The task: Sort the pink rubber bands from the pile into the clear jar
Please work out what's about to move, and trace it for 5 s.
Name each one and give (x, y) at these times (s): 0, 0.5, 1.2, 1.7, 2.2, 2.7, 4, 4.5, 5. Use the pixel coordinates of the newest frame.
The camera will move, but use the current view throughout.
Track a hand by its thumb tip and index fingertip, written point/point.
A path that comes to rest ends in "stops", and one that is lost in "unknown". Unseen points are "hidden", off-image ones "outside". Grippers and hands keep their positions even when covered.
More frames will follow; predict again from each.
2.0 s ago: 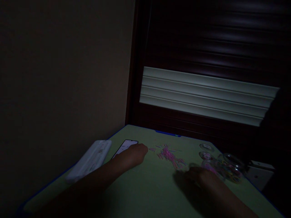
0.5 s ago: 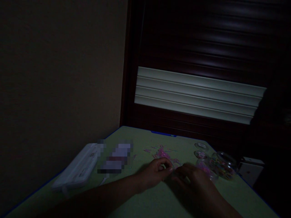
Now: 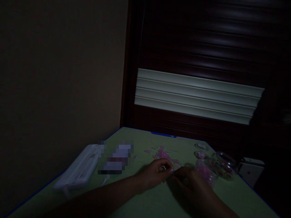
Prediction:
left hand: (175, 171)/(171, 172) (175, 171)/(170, 171) (175, 173)/(171, 173) (175, 176)/(171, 175) (168, 170)/(170, 173) (134, 160)/(137, 160) (136, 163)/(137, 165) (153, 175)/(155, 178) (167, 176)/(168, 178)
right hand: (175, 177)/(171, 182) (201, 163)/(194, 163) (220, 167)/(213, 171) (194, 168)/(191, 173) (186, 175)/(184, 181) (186, 178)/(185, 187) (183, 179)/(182, 188) (184, 177)/(182, 185) (186, 172)/(182, 177)

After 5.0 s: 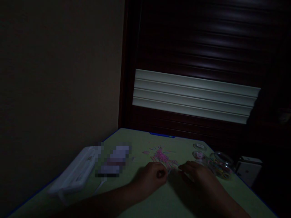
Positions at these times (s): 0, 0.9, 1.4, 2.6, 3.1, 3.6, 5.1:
left hand: (165, 177)/(167, 179) (166, 184)/(166, 188) (166, 184)/(165, 188) (165, 180)/(167, 183) (165, 180)/(167, 182) (165, 180)/(168, 182) (167, 183)/(169, 187)
right hand: (184, 173)/(180, 178) (181, 186)/(167, 169) (181, 183)/(175, 185) (215, 164)/(209, 167) (217, 166)/(211, 170) (214, 165)/(203, 162) (184, 179)/(181, 184)

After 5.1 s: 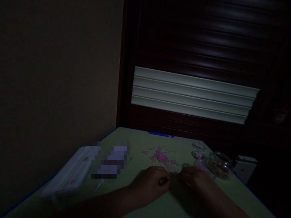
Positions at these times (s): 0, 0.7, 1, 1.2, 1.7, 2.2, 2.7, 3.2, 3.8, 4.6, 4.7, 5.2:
left hand: (166, 184)/(168, 187) (165, 183)/(167, 187) (165, 184)/(167, 187) (165, 184)/(167, 188) (165, 184)/(167, 187) (165, 184)/(168, 186) (158, 173)/(160, 177) unknown
right hand: (183, 180)/(180, 185) (211, 165)/(203, 162) (217, 167)/(209, 167) (216, 168)/(209, 168) (213, 167)/(204, 166) (189, 171)/(186, 177) (185, 183)/(182, 190) (185, 182)/(182, 190) (183, 182)/(182, 191) stops

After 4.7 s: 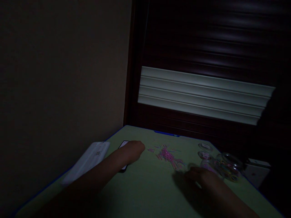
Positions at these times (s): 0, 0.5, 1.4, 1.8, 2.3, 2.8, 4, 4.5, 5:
left hand: (138, 153)/(139, 155) (146, 155)/(147, 159) (171, 172)/(171, 173) (172, 175)/(173, 176) (175, 180)/(175, 180) stops
right hand: (188, 181)/(188, 190) (189, 181)/(189, 191) (190, 179)/(188, 185) (186, 181)/(182, 184) (181, 182)/(178, 181) (185, 179)/(180, 180) (204, 168)/(197, 170) (221, 167)/(211, 162) (223, 168)/(214, 168)

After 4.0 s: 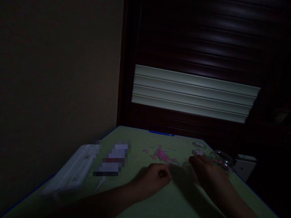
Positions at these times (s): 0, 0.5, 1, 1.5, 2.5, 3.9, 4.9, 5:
left hand: (168, 179)/(170, 180) (169, 179)/(169, 181) (168, 179)/(169, 181) (169, 180)/(170, 181) (169, 180)/(170, 181) (141, 155)/(142, 160) (136, 158)/(137, 161) (134, 156)/(137, 159)
right hand: (198, 166)/(191, 168) (214, 165)/(204, 160) (215, 166)/(207, 165) (214, 166)/(205, 163) (213, 165)/(205, 164) (182, 180)/(181, 188) stops

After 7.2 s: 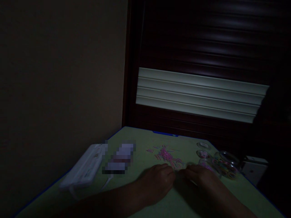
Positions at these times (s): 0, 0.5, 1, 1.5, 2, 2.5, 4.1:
left hand: (173, 180)/(171, 184) (173, 182)/(171, 185) (174, 182)/(171, 185) (173, 181)/(171, 185) (173, 182)/(170, 185) (173, 183)/(171, 185) (140, 158)/(142, 161)
right hand: (186, 178)/(184, 184) (187, 180)/(184, 186) (188, 180)/(185, 187) (196, 172)/(192, 178) (214, 161)/(212, 167) (223, 165)/(217, 169) (188, 180)/(186, 187)

